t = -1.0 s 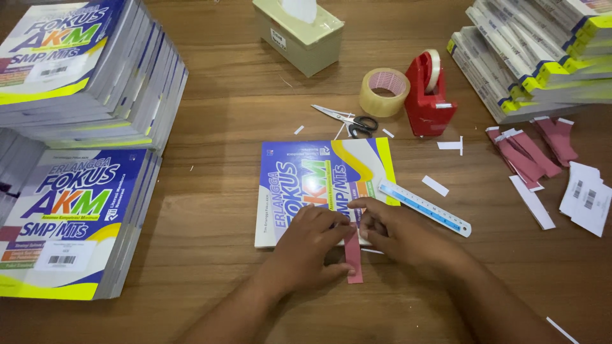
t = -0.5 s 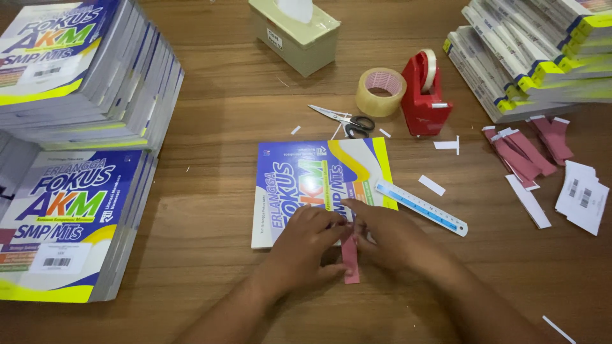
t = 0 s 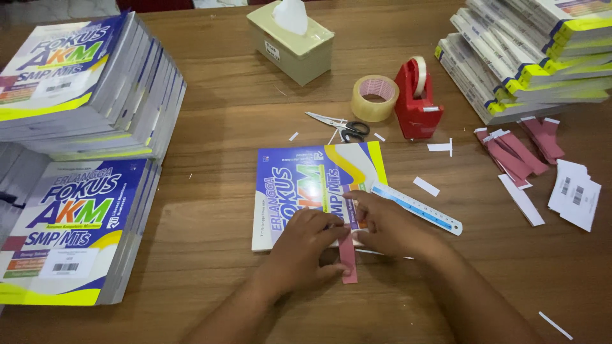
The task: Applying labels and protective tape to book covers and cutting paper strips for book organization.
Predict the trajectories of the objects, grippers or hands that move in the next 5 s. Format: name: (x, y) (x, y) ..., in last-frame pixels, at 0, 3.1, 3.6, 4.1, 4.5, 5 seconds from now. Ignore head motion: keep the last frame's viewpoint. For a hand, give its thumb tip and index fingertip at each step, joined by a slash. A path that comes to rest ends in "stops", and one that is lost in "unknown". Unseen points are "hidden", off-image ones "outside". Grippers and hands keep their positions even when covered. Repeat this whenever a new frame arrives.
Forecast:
roll of clear packing tape: (375, 97) (373, 92) (377, 165) (387, 173) (382, 173) (334, 182)
pink paper strip: (347, 254) (355, 231) stops
right hand: (360, 237)/(345, 198) (372, 121)/(377, 110) (391, 208)/(393, 188) (390, 225)/(391, 207) (386, 228)/(386, 206) (374, 248)/(370, 199)

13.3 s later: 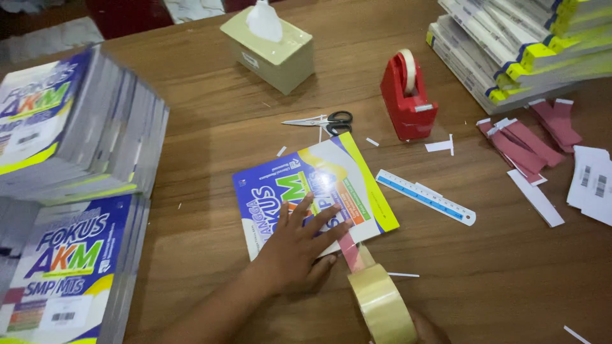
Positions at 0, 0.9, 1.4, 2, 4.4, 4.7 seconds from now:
blue, white and yellow Fokus AKM book: (314, 199) (314, 202) (326, 219) (323, 304) (319, 253) (323, 260)
roll of clear packing tape: (382, 306) (372, 285) (403, 266) (363, 282) hidden (359, 267)
pink paper strip: (350, 251) (346, 243) (360, 204) (338, 236) (322, 211) (328, 219)
left hand: (334, 258)/(347, 224) (318, 249)/(303, 241) (316, 208)/(284, 208) (307, 238)/(304, 246) (312, 248)/(333, 210) (313, 255)/(332, 212)
right hand: outside/(381, 304) (384, 316)/(377, 296) (425, 309)/(412, 250) (375, 309)/(360, 296) unknown

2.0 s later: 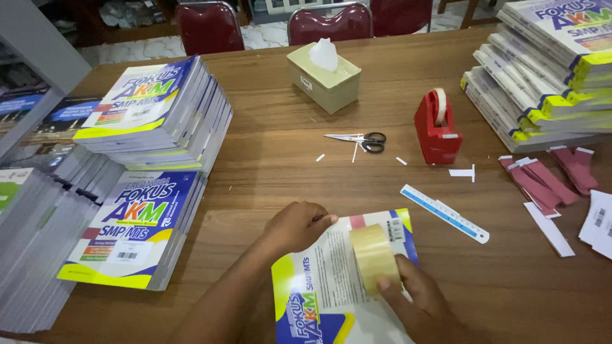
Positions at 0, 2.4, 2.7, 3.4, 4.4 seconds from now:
blue, white and yellow Fokus AKM book: (337, 282) (341, 265) (343, 267) (351, 262) (367, 250)
roll of clear packing tape: (375, 259) hidden (371, 267) (331, 214) (337, 232)
pink paper strip: (358, 223) (347, 210) (351, 216) (295, 239) (350, 289)
left hand: (332, 218)/(327, 228) (333, 232)/(356, 205) (334, 238)/(354, 207) (304, 282)/(291, 237) (375, 333)/(349, 276)

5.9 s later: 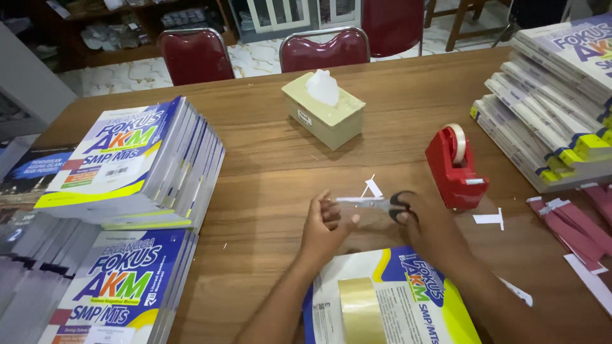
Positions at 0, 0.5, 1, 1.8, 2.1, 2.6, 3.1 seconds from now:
black-handled scissors: (381, 204) (374, 227) (382, 220) outside outside outside outside
left hand: (359, 220)/(331, 196) (351, 223)/(347, 208) (328, 201)/(318, 186) outside/(342, 288) outside/(339, 280) outside/(340, 277) outside/(339, 277)
right hand: (402, 217)/(397, 199) (398, 234)/(392, 217) (398, 236)/(400, 217) outside outside outside outside

